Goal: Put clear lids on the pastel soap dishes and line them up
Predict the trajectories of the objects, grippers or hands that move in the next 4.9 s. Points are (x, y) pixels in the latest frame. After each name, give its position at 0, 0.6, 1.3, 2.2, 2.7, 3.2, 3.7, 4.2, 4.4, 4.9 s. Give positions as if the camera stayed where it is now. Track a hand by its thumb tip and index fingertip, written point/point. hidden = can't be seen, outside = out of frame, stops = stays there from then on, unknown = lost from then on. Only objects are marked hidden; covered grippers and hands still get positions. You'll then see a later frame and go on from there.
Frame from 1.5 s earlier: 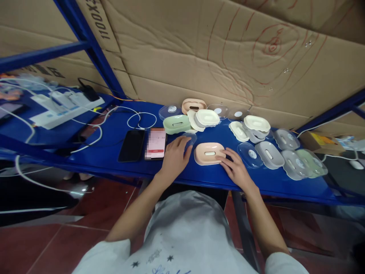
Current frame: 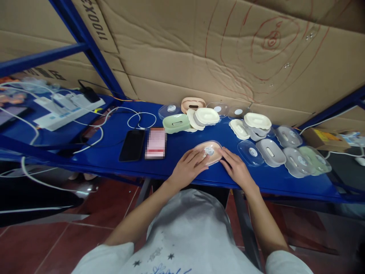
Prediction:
peach soap dish: (208, 154) (207, 153) (216, 158) (306, 145) stops
clear lid: (208, 151) (207, 151) (216, 155) (307, 142) stops
clear lid: (251, 153) (251, 153) (251, 153) (251, 153) (213, 158) (207, 155) (201, 150) (198, 141) (198, 143) (189, 140)
gray soap dish: (270, 153) (270, 153) (270, 153) (270, 153) (270, 153) (235, 150) (230, 147) (216, 159) (210, 157) (201, 156)
left hand: (206, 167)/(211, 157) (207, 165)/(208, 155) (206, 169)/(213, 158) (205, 167)/(212, 157) (206, 168)/(212, 157) (201, 164)/(208, 156) (198, 159)/(201, 150) (192, 150)/(193, 141) (195, 152)/(195, 142) (191, 150)/(193, 143)
right hand: (223, 162)/(219, 148) (222, 161)/(220, 147) (221, 170)/(222, 150) (296, 151)/(315, 144) (239, 162)/(240, 147) (238, 160)/(234, 153) (230, 157)/(229, 150) (221, 170)/(217, 163) (217, 172)/(215, 159) (226, 162)/(229, 149)

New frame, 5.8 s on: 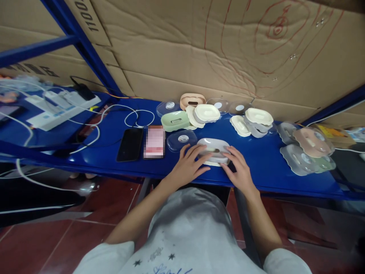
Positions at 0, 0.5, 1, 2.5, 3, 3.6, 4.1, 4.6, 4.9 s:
clear lid: (182, 140) (182, 140) (183, 140) (216, 152) (214, 152) (215, 152) (272, 146) stops
gray soap dish: (213, 151) (214, 152) (210, 156) (215, 155) (214, 154) (215, 155) (272, 149) stops
cream drain tray: (240, 126) (240, 126) (240, 126) (240, 126) (240, 126) (240, 126) (240, 126) (212, 142) (208, 147)
left hand: (207, 165)/(211, 155) (203, 162)/(208, 156) (191, 153)/(194, 145) (207, 164)/(208, 148) (205, 163)/(211, 148) (207, 165)/(210, 147) (207, 167)/(209, 156) (206, 164)/(210, 150) (184, 138)/(186, 126)
right hand: (222, 165)/(220, 154) (222, 165)/(220, 156) (219, 168)/(216, 154) (223, 165)/(225, 147) (221, 166)/(222, 148) (225, 167)/(223, 152) (250, 147)/(257, 136) (222, 149)/(218, 147) (213, 153)/(211, 149)

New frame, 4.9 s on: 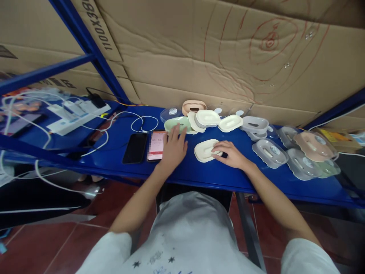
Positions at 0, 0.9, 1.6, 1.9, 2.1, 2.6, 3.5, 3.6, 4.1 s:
green soap dish: (177, 126) (202, 146) (201, 150) (200, 150) (201, 150) (199, 151) (198, 149) (201, 151) (274, 122)
clear lid: (218, 111) (218, 111) (218, 111) (224, 112) (223, 138) (200, 147) (199, 146) (201, 148) (275, 119)
left hand: (186, 141)/(188, 130) (197, 157)/(202, 151) (197, 159)/(200, 155) (197, 161)/(201, 155) (198, 161)/(200, 148) (198, 160)/(195, 139) (195, 158)/(194, 148) (196, 160)/(196, 149) (198, 162)/(201, 150)
right hand: (213, 156)/(212, 153) (211, 157)/(207, 152) (226, 114)/(227, 103) (230, 114)/(226, 111) (226, 139)/(217, 134) (211, 160)/(202, 151) (207, 162)/(202, 146) (207, 163)/(203, 145) (268, 129)/(286, 117)

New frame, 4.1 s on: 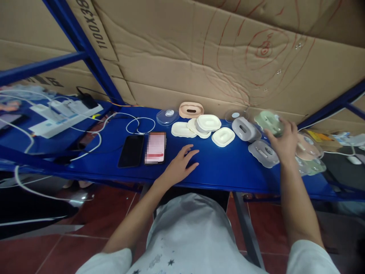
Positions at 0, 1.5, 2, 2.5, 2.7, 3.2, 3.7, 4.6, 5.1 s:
green soap dish: (269, 123) (272, 147) stops
cream drain tray: (223, 137) (223, 137) (223, 137) (201, 152) (198, 153) (197, 150) (197, 160) (203, 156) (203, 156)
clear lid: (270, 121) (274, 145) stops
gray soap dish: (244, 129) (244, 129) (244, 129) (244, 129) (211, 146) (220, 155) (213, 158) (205, 155) (205, 155)
left hand: (197, 163)/(199, 151) (197, 165)/(199, 159) (197, 165)/(199, 159) (200, 168)/(203, 158) (200, 168)/(197, 161) (193, 160)/(192, 158) (198, 170)/(201, 154) (198, 165)/(203, 157) (198, 165)/(202, 158)

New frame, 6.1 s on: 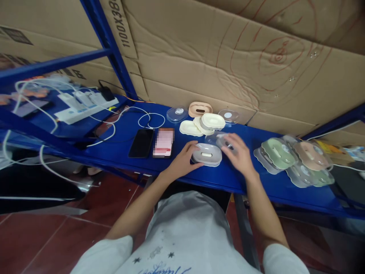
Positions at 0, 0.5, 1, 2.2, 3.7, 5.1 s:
gray soap dish: (206, 155) (207, 156) (208, 157) (245, 134) stops
gray soap dish: (233, 144) (233, 144) (233, 144) (233, 144) (224, 137) (211, 153)
clear lid: (222, 141) (207, 153) (208, 154) (246, 131) stops
cream drain tray: (201, 127) (201, 127) (201, 127) (202, 129) (206, 140) hidden
left hand: (202, 164)/(201, 151) (203, 165)/(204, 147) (204, 165)/(205, 147) (204, 142)/(207, 133) (210, 154)/(209, 140) (206, 165)/(212, 154)
right hand: (225, 147)/(224, 137) (214, 166)/(208, 154) (214, 167)/(212, 154) (241, 136)/(240, 132) (221, 146)/(220, 139) (210, 166)/(208, 157)

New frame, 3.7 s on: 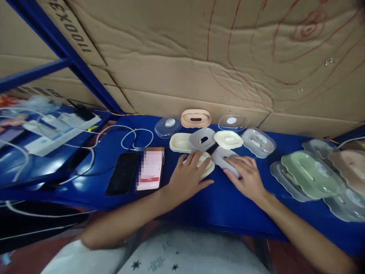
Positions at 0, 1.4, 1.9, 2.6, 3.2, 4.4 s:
gray soap dish: (227, 160) (211, 182) (209, 175) stops
left hand: (210, 178)/(208, 159) (206, 197)/(212, 181) (204, 189)/(207, 175) (202, 186)/(207, 174) (202, 186)/(207, 174) (201, 185)/(205, 178)
right hand: (225, 170)/(222, 159) (211, 199)/(207, 184) (210, 191)/(206, 176) (212, 190)/(206, 176) (212, 190)/(206, 176) (211, 189)/(203, 179)

